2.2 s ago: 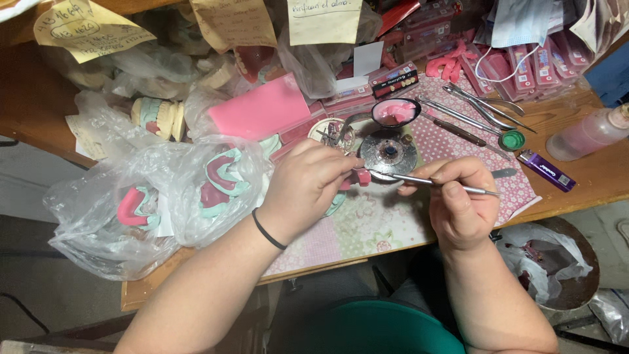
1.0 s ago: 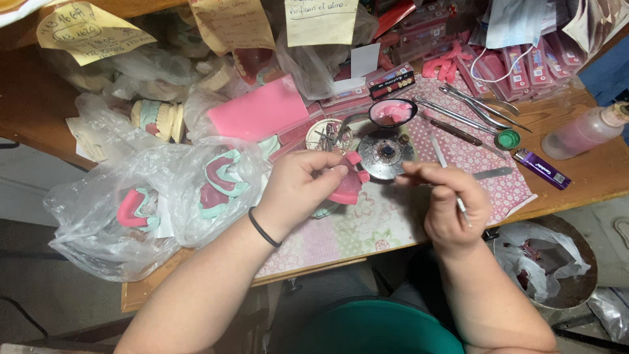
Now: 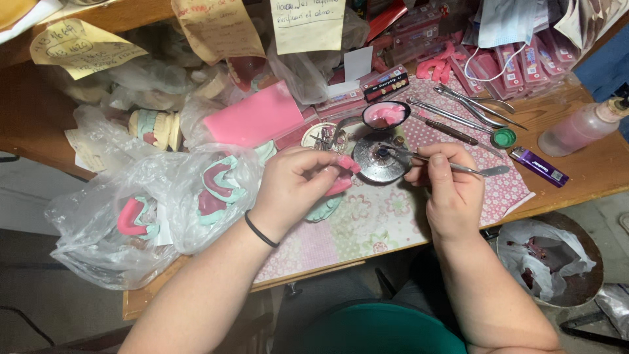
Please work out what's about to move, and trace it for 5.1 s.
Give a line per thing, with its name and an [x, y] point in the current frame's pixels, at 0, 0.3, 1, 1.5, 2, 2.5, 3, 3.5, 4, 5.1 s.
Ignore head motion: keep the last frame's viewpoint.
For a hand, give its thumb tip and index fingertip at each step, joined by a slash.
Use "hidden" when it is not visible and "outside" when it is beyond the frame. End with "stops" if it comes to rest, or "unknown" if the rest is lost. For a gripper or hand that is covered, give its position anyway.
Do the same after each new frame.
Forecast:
double-ended metal wax spatula: [433, 161] [438, 146] [430, 178] [412, 189] [411, 186] [413, 189] [411, 195] [409, 194] [438, 161] [438, 174]
right hand: [438, 154]/[422, 153] [442, 141]/[426, 136] [430, 178]/[415, 171] [407, 193]/[396, 185] [409, 188]/[398, 183] [409, 191]/[397, 184] [405, 200]/[394, 192] [406, 198]/[395, 190] [441, 165]/[427, 154] [449, 174]/[431, 169]

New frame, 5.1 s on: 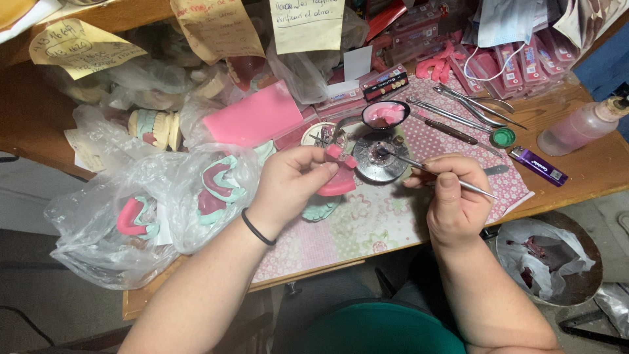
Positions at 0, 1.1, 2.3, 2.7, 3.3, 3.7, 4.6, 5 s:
pink wax denture base: [338, 174] [339, 170] [346, 159] [348, 162] [351, 167] [351, 168] [352, 175] [352, 175]
double-ended metal wax spatula: [437, 174] [432, 162] [431, 163] [431, 162] [431, 163] [431, 163] [415, 192] [414, 192]
left hand: [334, 168]/[338, 163] [338, 168]/[344, 153] [342, 171]/[342, 147] [350, 186]/[347, 151] [351, 192]/[350, 156] [350, 191]/[349, 156] [353, 198]/[354, 166] [353, 198]/[354, 166]
right hand: [448, 174]/[430, 169] [428, 155]/[413, 155] [429, 155]/[418, 155] [430, 155]/[418, 156] [430, 155]/[418, 156] [430, 155]/[417, 157] [407, 193]/[394, 185] [407, 192]/[393, 186]

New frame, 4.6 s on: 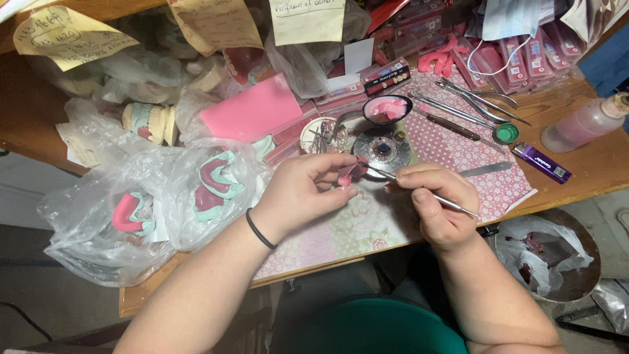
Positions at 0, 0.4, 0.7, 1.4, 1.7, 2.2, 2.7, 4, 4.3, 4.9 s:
double-ended metal wax spatula: [418, 190] [416, 189] [416, 188] [415, 187] [417, 186] [421, 187] [422, 192] [418, 193] [440, 173] [434, 150]
right hand: [409, 191]/[396, 182] [410, 190]/[395, 183] [410, 186]/[397, 179] [408, 186]/[394, 178] [408, 185]/[394, 177] [414, 188]/[399, 181] [414, 193]/[400, 185] [412, 197]/[397, 186] [440, 176]/[423, 163] [431, 150]/[426, 141]

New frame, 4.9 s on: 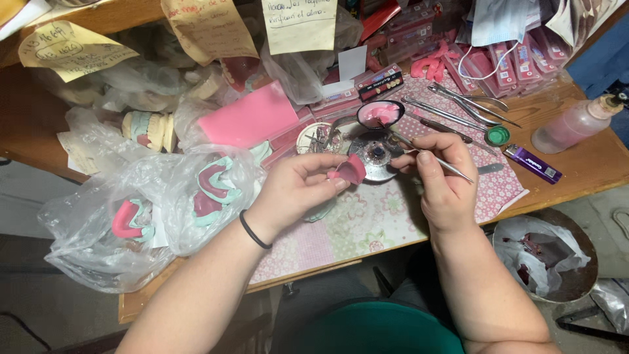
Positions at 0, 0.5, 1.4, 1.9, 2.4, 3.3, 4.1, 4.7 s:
pink wax denture base: [349, 171] [349, 171] [345, 168] [344, 167] [344, 167] [345, 167] [343, 179] [334, 176]
double-ended metal wax spatula: [427, 153] [409, 191] [431, 192] [411, 203] [405, 205] [428, 198] [385, 189] [405, 185]
left hand: [344, 189]/[346, 160] [344, 187]/[345, 159] [338, 174]/[341, 156] [337, 174]/[340, 156] [339, 177]/[341, 157] [337, 175]/[341, 155] [344, 186]/[348, 157] [335, 174]/[337, 148]
right hand: [423, 153]/[418, 144] [398, 192]/[386, 184] [428, 190]/[415, 183] [401, 203]/[394, 198] [396, 204]/[389, 201] [426, 198]/[412, 193] [365, 200]/[372, 192] [390, 189]/[386, 185]

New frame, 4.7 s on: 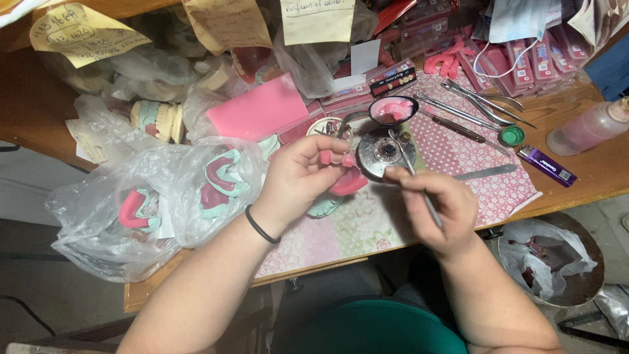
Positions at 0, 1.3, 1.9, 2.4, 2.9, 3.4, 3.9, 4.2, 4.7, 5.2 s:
pink wax denture base: [344, 172] [364, 195] [371, 198] [361, 200] [344, 181] [344, 176] [343, 176] [343, 177] [350, 182] [352, 183]
double-ended metal wax spatula: [417, 183] [419, 188] [408, 189] [408, 187] [443, 157] [448, 144] [452, 149] [450, 154] [425, 188] [421, 188]
left hand: [345, 170]/[348, 144] [366, 189]/[357, 183] [357, 194]/[385, 173] [353, 197]/[379, 170] [331, 175]/[358, 150] [328, 176]/[353, 147] [331, 166]/[356, 145] [335, 159]/[357, 147] [348, 163]/[364, 154] [349, 164]/[367, 155]
right hand: [401, 187]/[397, 183] [385, 197]/[412, 195] [381, 182]/[396, 193] [380, 187]/[395, 183] [439, 151]/[424, 142] [437, 142]/[437, 136] [450, 147]/[445, 139] [456, 149]/[443, 144] [428, 191]/[415, 184] [424, 192]/[412, 186]

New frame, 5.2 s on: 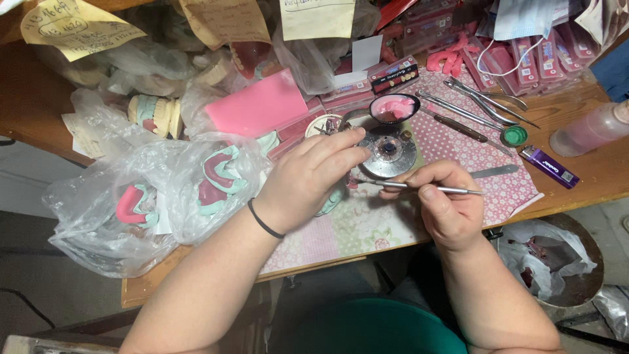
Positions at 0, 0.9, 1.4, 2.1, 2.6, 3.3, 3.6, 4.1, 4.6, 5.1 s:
pink wax denture base: [351, 181] [354, 181] [353, 181] [354, 182] [351, 181] [340, 164] stops
double-ended metal wax spatula: [421, 187] [423, 184] [426, 188] [424, 191] [449, 159] [443, 151] [443, 152] [450, 138] [418, 183] [419, 183]
left hand: [348, 161]/[366, 152] [352, 165]/[367, 155] [350, 163]/[368, 152] [351, 166]/[368, 155] [348, 161]/[367, 149] [323, 158]/[353, 132] stops
right hand: [423, 191]/[411, 185] [428, 190]/[417, 183] [430, 190]/[417, 184] [424, 193]/[414, 188] [446, 159]/[436, 151] [450, 147]/[438, 142] [451, 149]/[439, 144] [448, 133]/[442, 127] [428, 184]/[416, 181] [422, 185]/[410, 182]

